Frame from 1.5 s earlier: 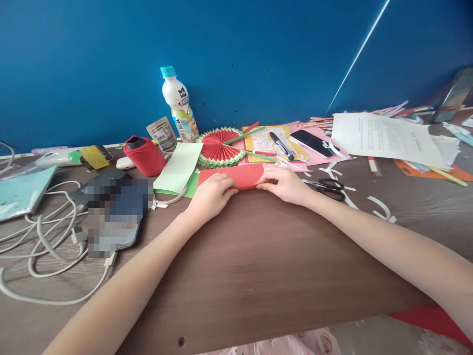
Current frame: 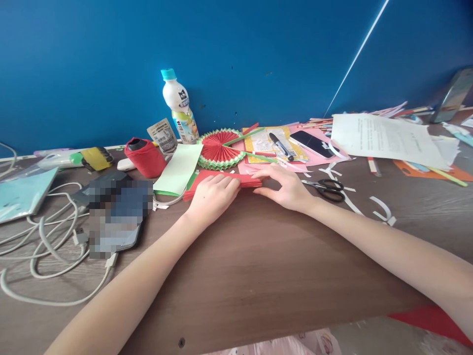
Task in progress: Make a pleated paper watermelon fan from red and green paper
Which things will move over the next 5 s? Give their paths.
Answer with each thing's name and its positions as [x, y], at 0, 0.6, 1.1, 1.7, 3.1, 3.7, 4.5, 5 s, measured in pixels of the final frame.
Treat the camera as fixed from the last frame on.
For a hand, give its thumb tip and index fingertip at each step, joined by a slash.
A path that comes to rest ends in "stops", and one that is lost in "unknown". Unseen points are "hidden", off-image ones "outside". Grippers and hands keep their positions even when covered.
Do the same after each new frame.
left hand: [238, 188]/[233, 191] [243, 194]/[248, 191] [244, 193]/[249, 188] [246, 195]/[251, 189] [250, 197]/[246, 197] stops
right hand: [256, 189]/[253, 181] [259, 187]/[255, 189] [258, 190]/[254, 189] [259, 191]/[256, 194] [257, 196]/[254, 200] [253, 199]/[254, 203] [256, 195]/[257, 199] [254, 195]/[255, 200]

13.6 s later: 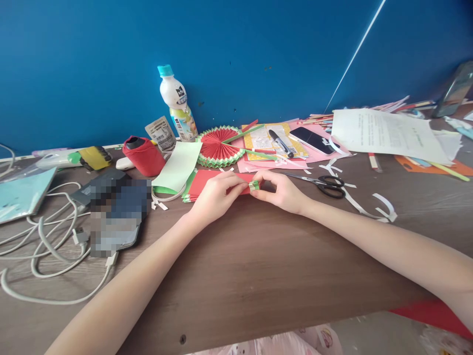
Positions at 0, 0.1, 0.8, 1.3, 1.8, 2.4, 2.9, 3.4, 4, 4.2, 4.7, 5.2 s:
red paper sheet with green edges: [218, 181] [218, 181] [218, 182] [218, 182] [217, 182] [218, 182] [218, 182] [219, 182] [232, 181] [233, 181] [234, 185] [234, 185]
left hand: [244, 185]/[246, 192] [244, 185]/[246, 192] [250, 190]/[250, 191] [247, 187]/[246, 193] [246, 189]/[246, 195] [247, 191]/[246, 197] [246, 192]/[244, 193] [244, 190]/[239, 193] [240, 190]/[241, 185] [238, 190]/[235, 193] [223, 203]/[219, 202] [226, 202]/[223, 198]
right hand: [252, 193]/[255, 191] [252, 192]/[255, 192] [254, 192]/[257, 194] [249, 197]/[255, 194] [249, 195]/[255, 194] [250, 194]/[255, 194] [253, 190]/[253, 191] [257, 190]/[253, 195] [260, 182]/[259, 189] [261, 185]/[259, 191] [261, 195]/[259, 196] [256, 195]/[253, 196]

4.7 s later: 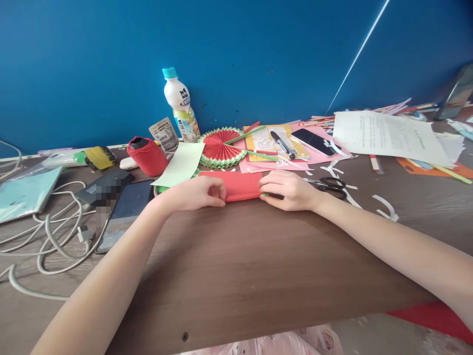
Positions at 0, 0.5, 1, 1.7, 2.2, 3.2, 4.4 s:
red paper sheet with green edges: [236, 185] [237, 185] [240, 183] [241, 183] [236, 188] [240, 187] [244, 207]
left hand: [225, 202]/[222, 201] [228, 201]/[225, 198] [231, 192]/[227, 197] [232, 192]/[230, 198] [221, 190]/[219, 194] [228, 195]/[223, 194] [219, 187]/[222, 189]
right hand: [264, 195]/[261, 196] [258, 195]/[256, 196] [254, 194]/[257, 193] [257, 190]/[256, 193] [263, 180]/[260, 182] [264, 186]/[260, 184] [267, 180]/[260, 181]

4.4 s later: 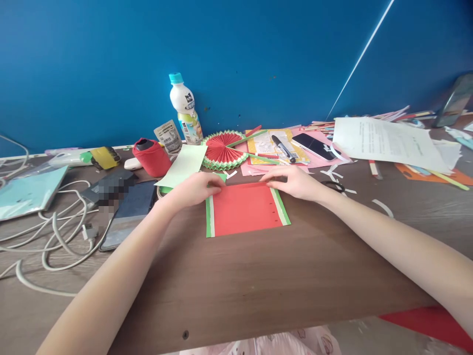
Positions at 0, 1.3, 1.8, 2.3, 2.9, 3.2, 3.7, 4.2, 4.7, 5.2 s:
red paper sheet with green edges: [245, 208] [248, 211] [247, 209] [247, 212] [249, 216] [249, 185] [243, 185] stops
left hand: [221, 188]/[224, 190] [211, 195]/[217, 192] [208, 197]/[213, 194] [209, 201]/[212, 200] [219, 200]/[218, 200] [216, 182]/[219, 180] [227, 207]/[229, 201] [243, 205]/[240, 206] [238, 197]/[236, 202] [236, 200]/[238, 200]
right hand: [268, 183]/[261, 183] [270, 187]/[267, 196] [271, 188]/[268, 196] [274, 191]/[269, 197] [268, 193]/[270, 191] [276, 167]/[272, 168] [269, 193]/[256, 193] [260, 201]/[253, 201] [258, 194]/[261, 194] [256, 194]/[262, 192]

